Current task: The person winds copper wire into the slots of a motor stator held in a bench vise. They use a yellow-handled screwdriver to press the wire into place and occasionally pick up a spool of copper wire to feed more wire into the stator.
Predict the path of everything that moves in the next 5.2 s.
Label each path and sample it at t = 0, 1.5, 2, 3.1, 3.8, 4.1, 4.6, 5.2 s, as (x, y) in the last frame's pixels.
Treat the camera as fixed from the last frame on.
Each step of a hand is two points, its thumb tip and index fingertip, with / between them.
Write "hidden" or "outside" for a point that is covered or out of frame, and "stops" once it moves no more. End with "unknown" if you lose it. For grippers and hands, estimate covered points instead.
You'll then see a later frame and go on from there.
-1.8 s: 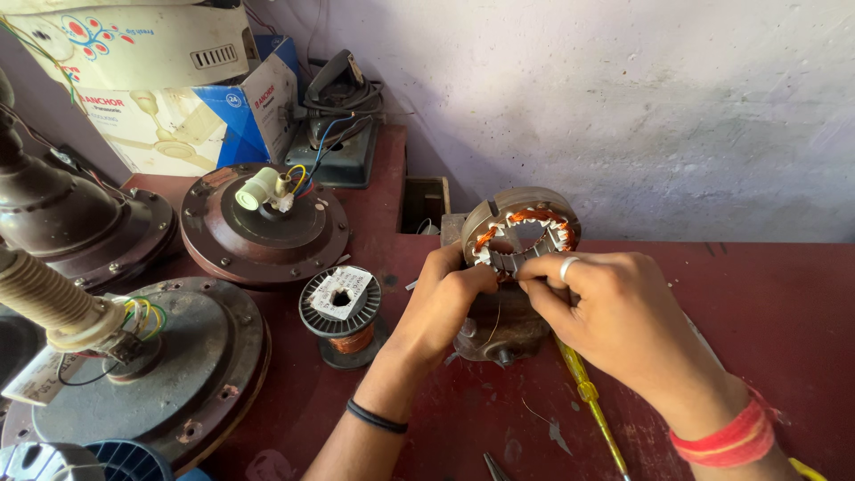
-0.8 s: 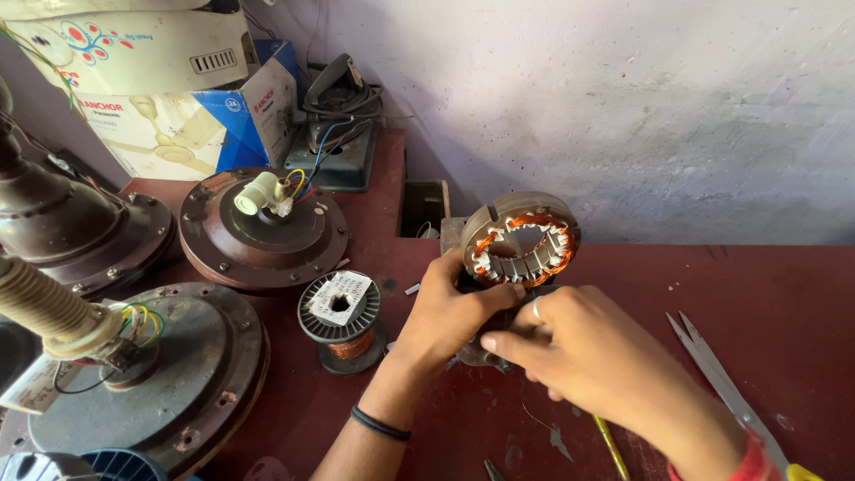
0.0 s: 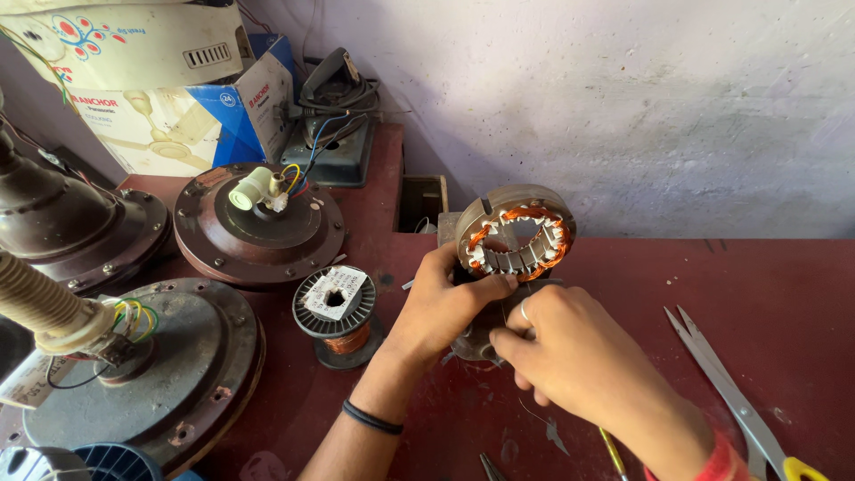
ring-shaped motor stator with copper windings: (516, 235) (518, 237) (516, 236) (509, 229) (527, 233) (533, 240) stops
thin copper wire strand: (504, 313) (503, 334) stops
left hand: (508, 281)/(505, 260) (520, 287)/(509, 249) (519, 286)/(511, 244) (512, 282)/(501, 239) (513, 282)/(505, 239) (521, 293)/(513, 254) (518, 387)/(467, 323) outside
right hand: (491, 335)/(515, 361) (505, 400)/(544, 427) (547, 356)/(557, 346) (520, 272)/(524, 234) (538, 274)/(532, 236) (540, 280)/(541, 242) (607, 290)/(626, 244) (529, 333)/(528, 308)

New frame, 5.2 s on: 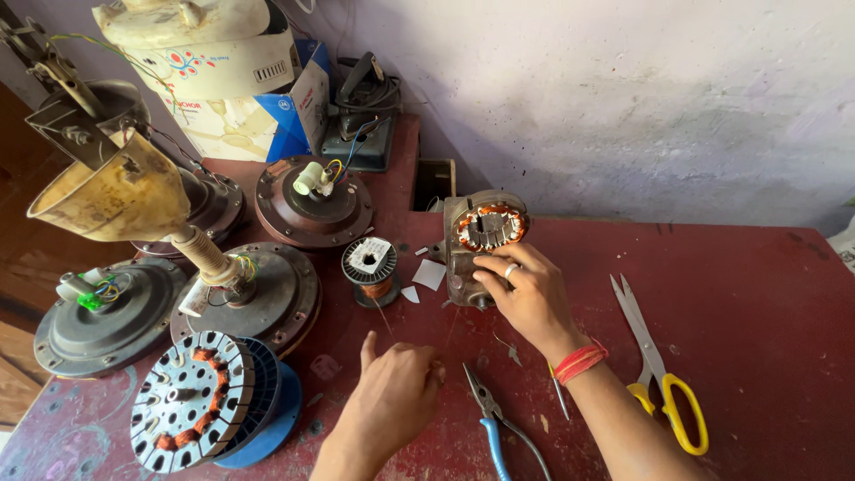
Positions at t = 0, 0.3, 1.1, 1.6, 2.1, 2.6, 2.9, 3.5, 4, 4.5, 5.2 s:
copper wire spool: (371, 271) (371, 271) (378, 264) (389, 291) (340, 273) (302, 229) (379, 256) (298, 241) (335, 290) (340, 299) (340, 299)
thin copper wire strand: (459, 274) (459, 274) (459, 274) (459, 274) (459, 274) (450, 317) (459, 321) (478, 328) (481, 336) (488, 277) (481, 280)
left hand: (437, 365)/(441, 365) (432, 350)/(437, 327) (362, 274)/(345, 242) (339, 263)/(386, 239) (306, 232)/(348, 219) (253, 217)/(281, 202) (335, 236)/(357, 203) (261, 222)/(299, 198) (358, 295)/(339, 242) (419, 279)/(399, 243) (512, 346)/(512, 324)
right hand: (477, 274)/(476, 260) (477, 279)/(471, 259) (405, 338)/(429, 293) (418, 347)/(415, 349) (498, 308)/(488, 327) (510, 320)/(516, 327) (399, 337)/(399, 276) (531, 279)/(507, 308) (548, 416)/(544, 395) (511, 284)/(511, 274) (495, 304)/(492, 297)

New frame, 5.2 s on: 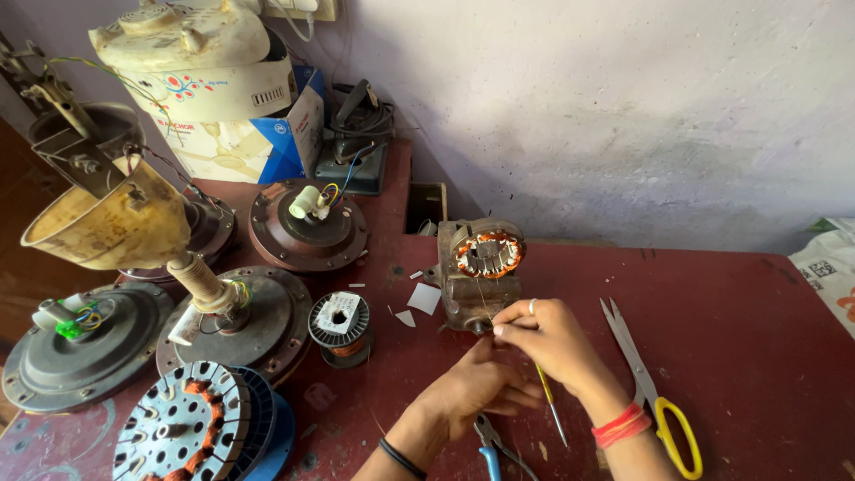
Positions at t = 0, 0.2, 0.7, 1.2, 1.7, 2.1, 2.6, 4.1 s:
thin copper wire strand: (485, 307) (490, 310) (484, 315) (480, 315) (468, 278) (473, 272) (471, 276) (478, 285)
left hand: (519, 374)/(516, 351) (504, 358)/(497, 339) (482, 315)/(494, 321) (476, 322)/(486, 336) (463, 269)/(481, 279) (472, 264)/(491, 276) (471, 268)/(490, 280) (480, 284)/(488, 304)
right hand: (500, 331)/(496, 324) (505, 332)/(501, 326) (509, 315)/(504, 297) (484, 299)/(483, 285) (511, 284)/(522, 260) (525, 258)/(495, 237) (506, 274)/(488, 253) (496, 275)/(487, 250)

